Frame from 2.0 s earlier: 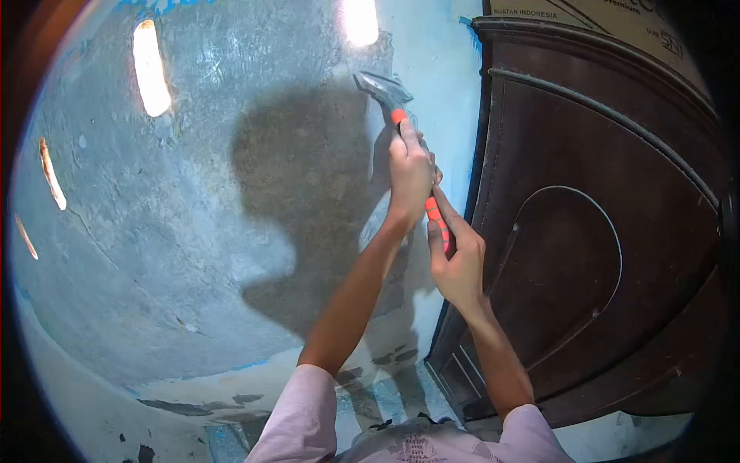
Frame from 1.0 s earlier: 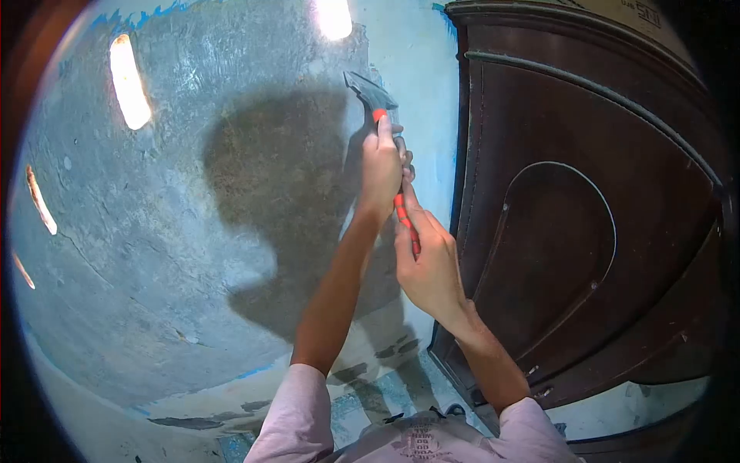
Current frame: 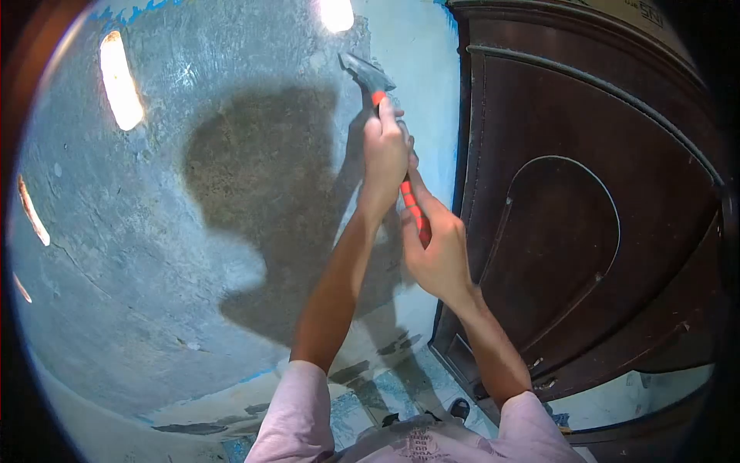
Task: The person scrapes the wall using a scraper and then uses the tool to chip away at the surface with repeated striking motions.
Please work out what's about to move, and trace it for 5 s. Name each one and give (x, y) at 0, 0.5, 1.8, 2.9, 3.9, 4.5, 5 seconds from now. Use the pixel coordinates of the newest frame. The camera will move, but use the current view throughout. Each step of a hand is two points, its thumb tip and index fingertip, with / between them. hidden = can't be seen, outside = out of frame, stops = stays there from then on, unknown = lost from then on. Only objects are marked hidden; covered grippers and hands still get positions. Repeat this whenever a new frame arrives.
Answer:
metal scraper with orange and black handle: (379, 100) (381, 102) (375, 86) (374, 96) (372, 72) (375, 77) (370, 95)
left hand: (385, 105)/(407, 122) (386, 104)/(409, 119) (378, 88)/(404, 105) (377, 91)/(400, 112) (375, 72)/(400, 90) (377, 77)/(399, 96) (375, 87)/(397, 106)
right hand: (412, 226)/(416, 171) (431, 220)/(427, 172) (427, 206)/(427, 151) (424, 215)/(425, 161) (416, 198)/(421, 142) (413, 203)/(419, 146) (409, 215)/(413, 159)

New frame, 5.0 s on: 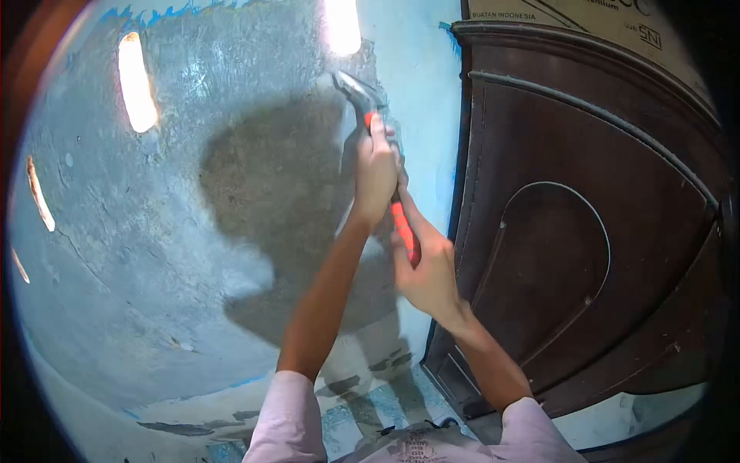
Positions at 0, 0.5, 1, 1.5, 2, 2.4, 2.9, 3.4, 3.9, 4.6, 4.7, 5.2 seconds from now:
metal scraper with orange and black handle: (371, 119) (371, 116) (381, 118) (385, 136) (385, 119) (390, 121) (406, 128) (413, 137) (411, 136) (409, 142) (408, 127) (406, 136)
left hand: (376, 111)/(396, 131) (377, 110)/(396, 128) (382, 114)/(404, 131) (383, 131)/(407, 150) (383, 121)/(407, 143) (390, 119)/(411, 142) (416, 133)/(421, 139) (424, 138)/(428, 144) (417, 133)/(424, 143) (411, 135)/(420, 146) (412, 129)/(421, 142) (410, 135)/(416, 148)
right hand: (401, 236)/(408, 183) (399, 234)/(406, 183) (416, 236)/(421, 183) (420, 241)/(420, 197) (427, 228)/(425, 188) (425, 228)/(427, 188) (424, 235)/(430, 197) (433, 242)/(435, 208) (431, 241)/(436, 202) (426, 240)/(429, 204) (425, 239)/(431, 195) (418, 245)/(425, 204)

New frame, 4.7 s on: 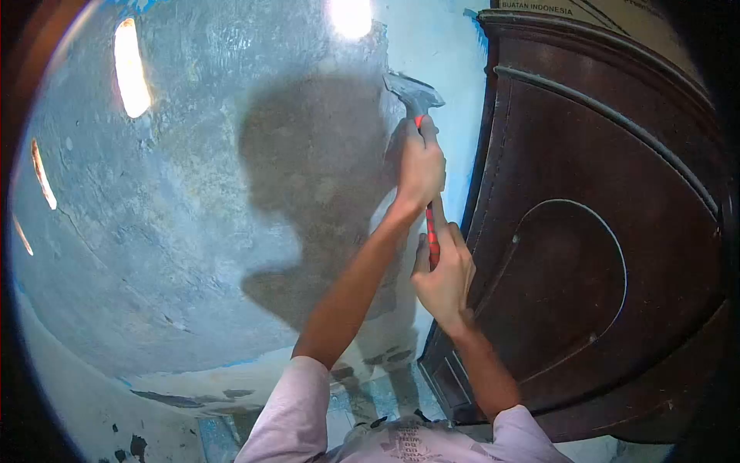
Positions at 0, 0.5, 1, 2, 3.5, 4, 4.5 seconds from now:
metal scraper with orange and black handle: (420, 122) (417, 132) (413, 130) (416, 135) (410, 143) (405, 167) (396, 150)
left hand: (424, 125)/(434, 139) (421, 131)/(428, 146) (421, 125)/(423, 137) (424, 131)/(422, 146) (422, 136)/(416, 150) (412, 167)/(418, 179) (402, 155)/(415, 168)
right hand: (425, 249)/(437, 202) (417, 255)/(430, 210) (416, 248)/(426, 209) (415, 253)/(427, 211) (393, 264)/(408, 227) (394, 281)/(412, 243) (403, 262)/(415, 228)

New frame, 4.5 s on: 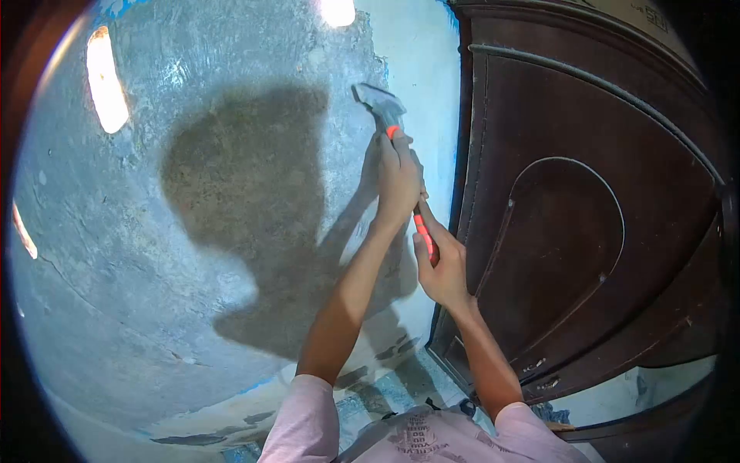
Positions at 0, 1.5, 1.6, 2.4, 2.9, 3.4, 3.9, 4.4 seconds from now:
right hand: (419, 240)/(425, 204) (433, 245)/(433, 207) (431, 247)/(431, 212) (425, 241)/(426, 203) (434, 243)/(433, 200) (433, 237)/(434, 195) stops

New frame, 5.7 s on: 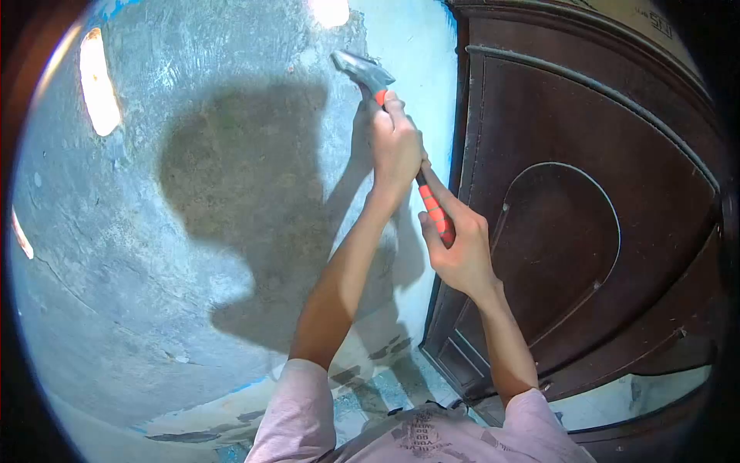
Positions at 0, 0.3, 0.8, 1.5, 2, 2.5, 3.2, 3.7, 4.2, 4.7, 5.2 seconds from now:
metal scraper with orange and black handle: (383, 100) (382, 96) (381, 107) (380, 102) (389, 112) (402, 103) (409, 99) (408, 89) (411, 101) (410, 85) (416, 89)
left hand: (390, 96)/(410, 113) (389, 97)/(409, 112) (388, 103)/(410, 119) (386, 94)/(406, 109) (397, 104)/(409, 118) (411, 100)/(413, 109) (414, 91)/(414, 101) (413, 85)/(410, 91) (416, 90)/(413, 100) (420, 81)/(417, 90) (423, 77)/(423, 89)
right hand: (427, 225)/(429, 171) (430, 222)/(429, 173) (429, 226)/(427, 179) (441, 209)/(432, 169) (434, 218)/(435, 180) (441, 194)/(431, 170) (445, 193)/(438, 167) (449, 186)/(441, 161) (452, 192)/(445, 165) (453, 182)/(446, 155) (457, 181)/(450, 155)

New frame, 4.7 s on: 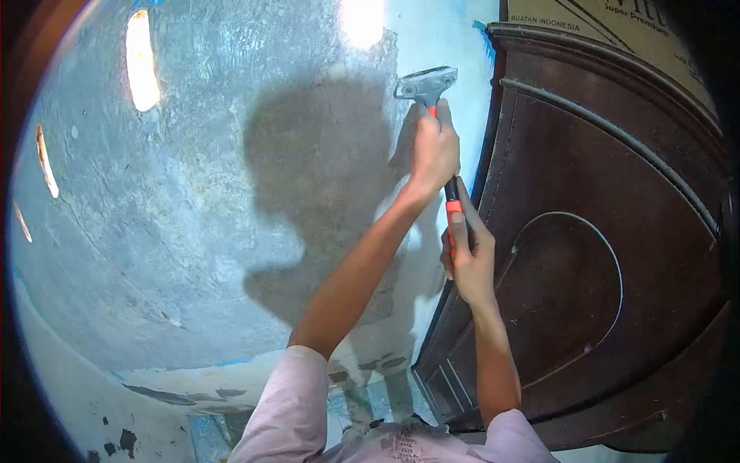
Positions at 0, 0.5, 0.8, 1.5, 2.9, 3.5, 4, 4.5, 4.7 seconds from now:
metal scraper with orange and black handle: (432, 112) (437, 117) (438, 114) (434, 115) (435, 113) (437, 108) (433, 91) (432, 135) (412, 210)
left hand: (444, 109)/(442, 117) (447, 105)/(447, 117) (448, 111)/(443, 113) (445, 108)/(449, 127) (445, 106)/(448, 130) (449, 103)/(441, 111) (444, 85)/(446, 105) (441, 131)/(437, 145) (420, 209)/(419, 211)
right hand: (456, 216)/(457, 188) (461, 215)/(462, 189) (463, 216)/(465, 187) (456, 215)/(456, 189) (459, 215)/(458, 188) (460, 210)/(460, 185) (452, 196)/(454, 171) (445, 235)/(450, 209) (424, 290)/(425, 269)

